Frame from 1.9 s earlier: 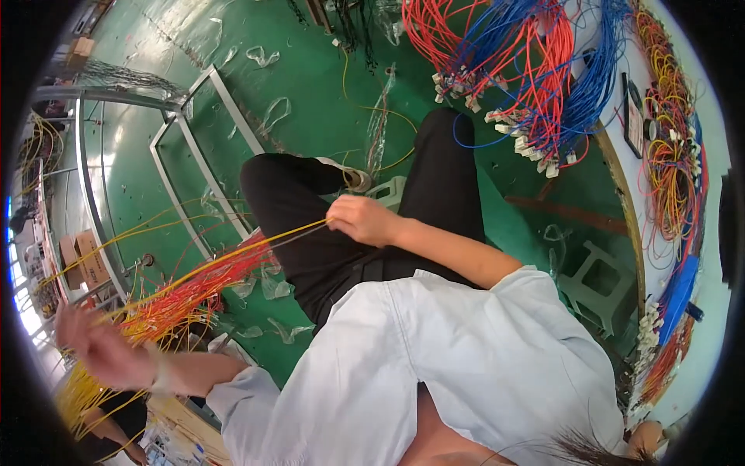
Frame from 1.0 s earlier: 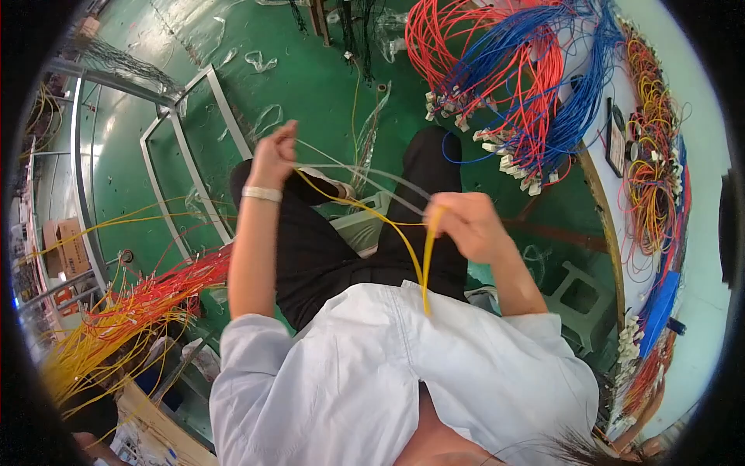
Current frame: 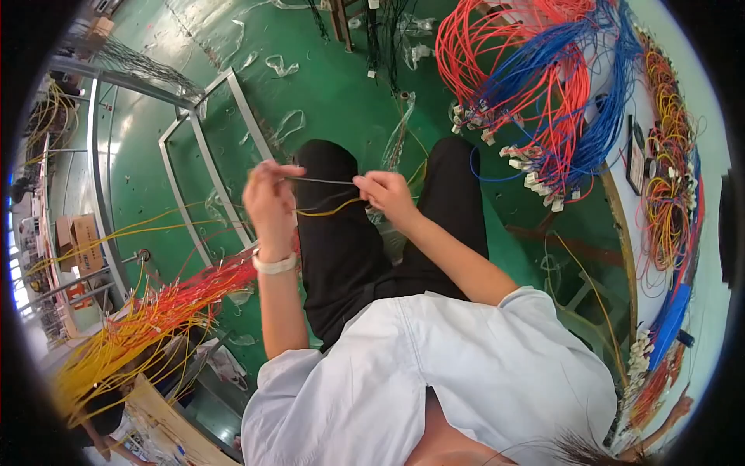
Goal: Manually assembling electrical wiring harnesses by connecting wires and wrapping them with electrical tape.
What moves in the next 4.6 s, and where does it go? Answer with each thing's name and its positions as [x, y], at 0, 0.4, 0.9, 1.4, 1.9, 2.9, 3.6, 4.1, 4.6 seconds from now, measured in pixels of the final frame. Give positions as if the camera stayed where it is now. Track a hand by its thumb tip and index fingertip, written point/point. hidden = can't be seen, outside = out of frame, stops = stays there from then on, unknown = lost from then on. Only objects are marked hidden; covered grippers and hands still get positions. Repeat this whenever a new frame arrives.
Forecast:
yellow, grey and red wire bundle: [326, 210] [311, 162] [326, 164] [358, 177] [351, 263] [285, 319] [319, 299] [343, 215] [321, 231]
brown wire with white connector: hidden hidden [371, 93] [364, 163] [317, 300] [166, 451] [157, 335] [242, 172] [230, 267]
left hand: [262, 164]/[276, 165] [194, 174]/[209, 170] [285, 141]/[294, 140] [318, 142]/[334, 136] [332, 276]/[325, 280] [158, 455]/[157, 438] [154, 346]/[165, 346] [243, 152]/[252, 158] [238, 239]/[241, 229]
right hand: [362, 179]/[368, 197] [387, 197]/[396, 204] [383, 85]/[383, 87] [386, 137]/[386, 150] [383, 194]/[377, 223] outside/[390, 2] [287, 258]/[282, 250] [459, 276]/[460, 281] [344, 126]/[360, 84]

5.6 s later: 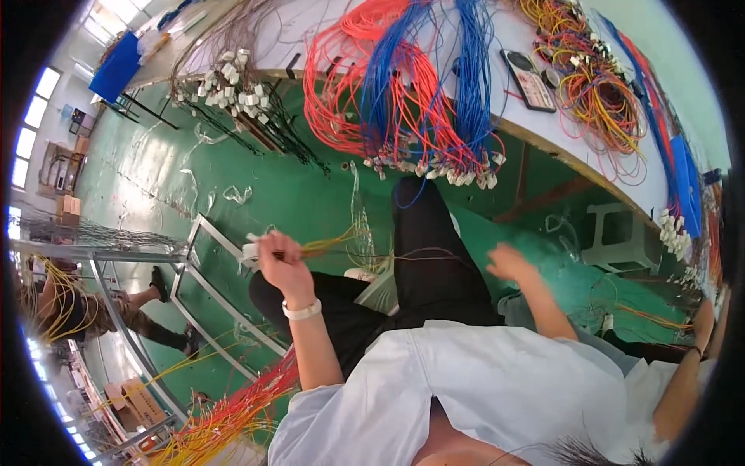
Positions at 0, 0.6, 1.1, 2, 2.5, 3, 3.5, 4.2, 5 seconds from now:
yellow, grey and red wire bundle: [326, 245] [347, 322] [361, 275] [368, 275] [350, 269] [328, 256] [326, 252] [337, 252] [322, 232]
brown wire with white connector: [251, 253] [289, 317] [305, 253] [335, 269] [359, 252] [326, 244] [327, 240] [340, 236] [321, 221]
red and blue wire pair with white connector: hidden hidden [462, 175] [368, 239] [381, 230] [363, 235] [363, 233] [363, 222] [340, 204]
left hand: [268, 235]/[281, 251] [294, 307]/[304, 315] [309, 251]/[315, 264] [354, 253]/[361, 252] [365, 233]/[375, 237] [342, 233]/[356, 229] [342, 229]/[356, 227] [354, 220]/[361, 224] [333, 207]/[357, 201]
right hand: [486, 266]/[487, 262] [386, 159]/[393, 187] [461, 182]/[470, 173] [388, 253]/[391, 223] [377, 276]/[388, 218] [384, 231]/[384, 226] [375, 228]/[380, 221] [373, 214]/[376, 213] [360, 210]/[360, 203]

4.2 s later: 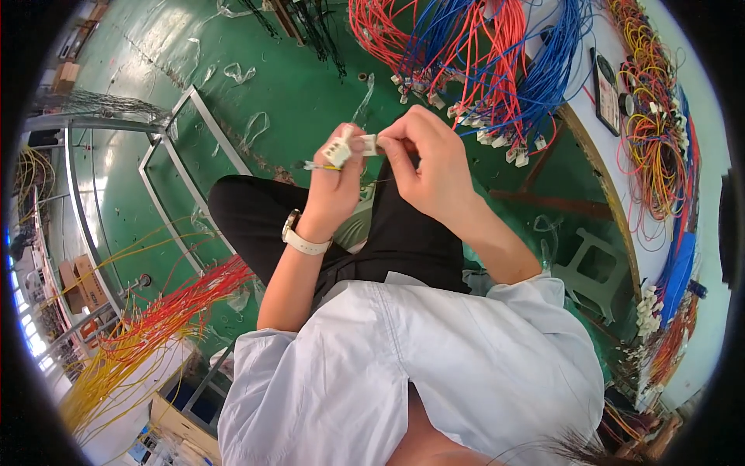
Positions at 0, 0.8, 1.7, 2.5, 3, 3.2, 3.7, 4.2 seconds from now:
yellow, grey and red wire bundle: [326, 169] [316, 139] [306, 160] [316, 149] [320, 144] [302, 140] [345, 182] [334, 175]
brown wire with white connector: [338, 151] [320, 125] [309, 141] [338, 133] [263, 109] [234, 113] [275, 113] [251, 119]
red and blue wire pair with white connector: [372, 144] [352, 113] [353, 109] [380, 110] [304, 97] [270, 95] [319, 113] [294, 112]
left hand: [361, 138]/[367, 145] [341, 114]/[373, 117] [332, 117]/[373, 107] [363, 125]/[379, 120] [273, 96]/[296, 98] [251, 95]/[271, 97] [298, 98]/[316, 113] [269, 102]/[289, 114]
right hand: [389, 140]/[393, 141] [373, 129]/[378, 121] [354, 161]/[352, 153] [357, 148]/[349, 144] [497, 162]/[498, 183] [560, 193]/[559, 209] [491, 165]/[491, 167] [578, 185]/[561, 184]

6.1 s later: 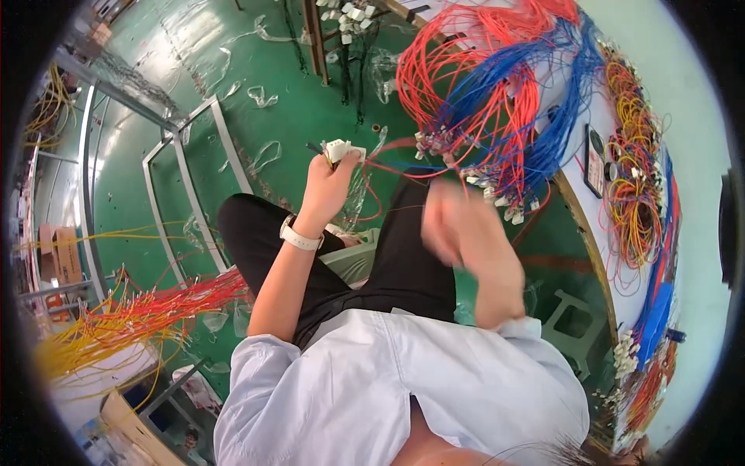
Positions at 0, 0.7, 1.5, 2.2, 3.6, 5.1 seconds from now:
yellow, grey and red wire bundle: [361, 213] [369, 225] [377, 222] [392, 222] [340, 179] [349, 193]
brown wire with white connector: [335, 150] [334, 151] [348, 174] [366, 171] [350, 170] [369, 181]
red and blue wire pair with white connector: [368, 157] [377, 173] [387, 173] [405, 171] [391, 172] [405, 180]
black electrical tape roll: hidden hidden hidden hidden [385, 223] [401, 219]
left hand: [357, 152]/[360, 163] [356, 156]/[367, 162] [376, 172]/[378, 176] [392, 170]/[391, 175] [373, 159]/[383, 183] [386, 166]/[394, 186]
right hand: [438, 244]/[431, 243] [409, 156]/[413, 151] [409, 170]/[416, 169] [418, 172]/[419, 175] [402, 211]/[411, 201] [420, 196]/[426, 193]

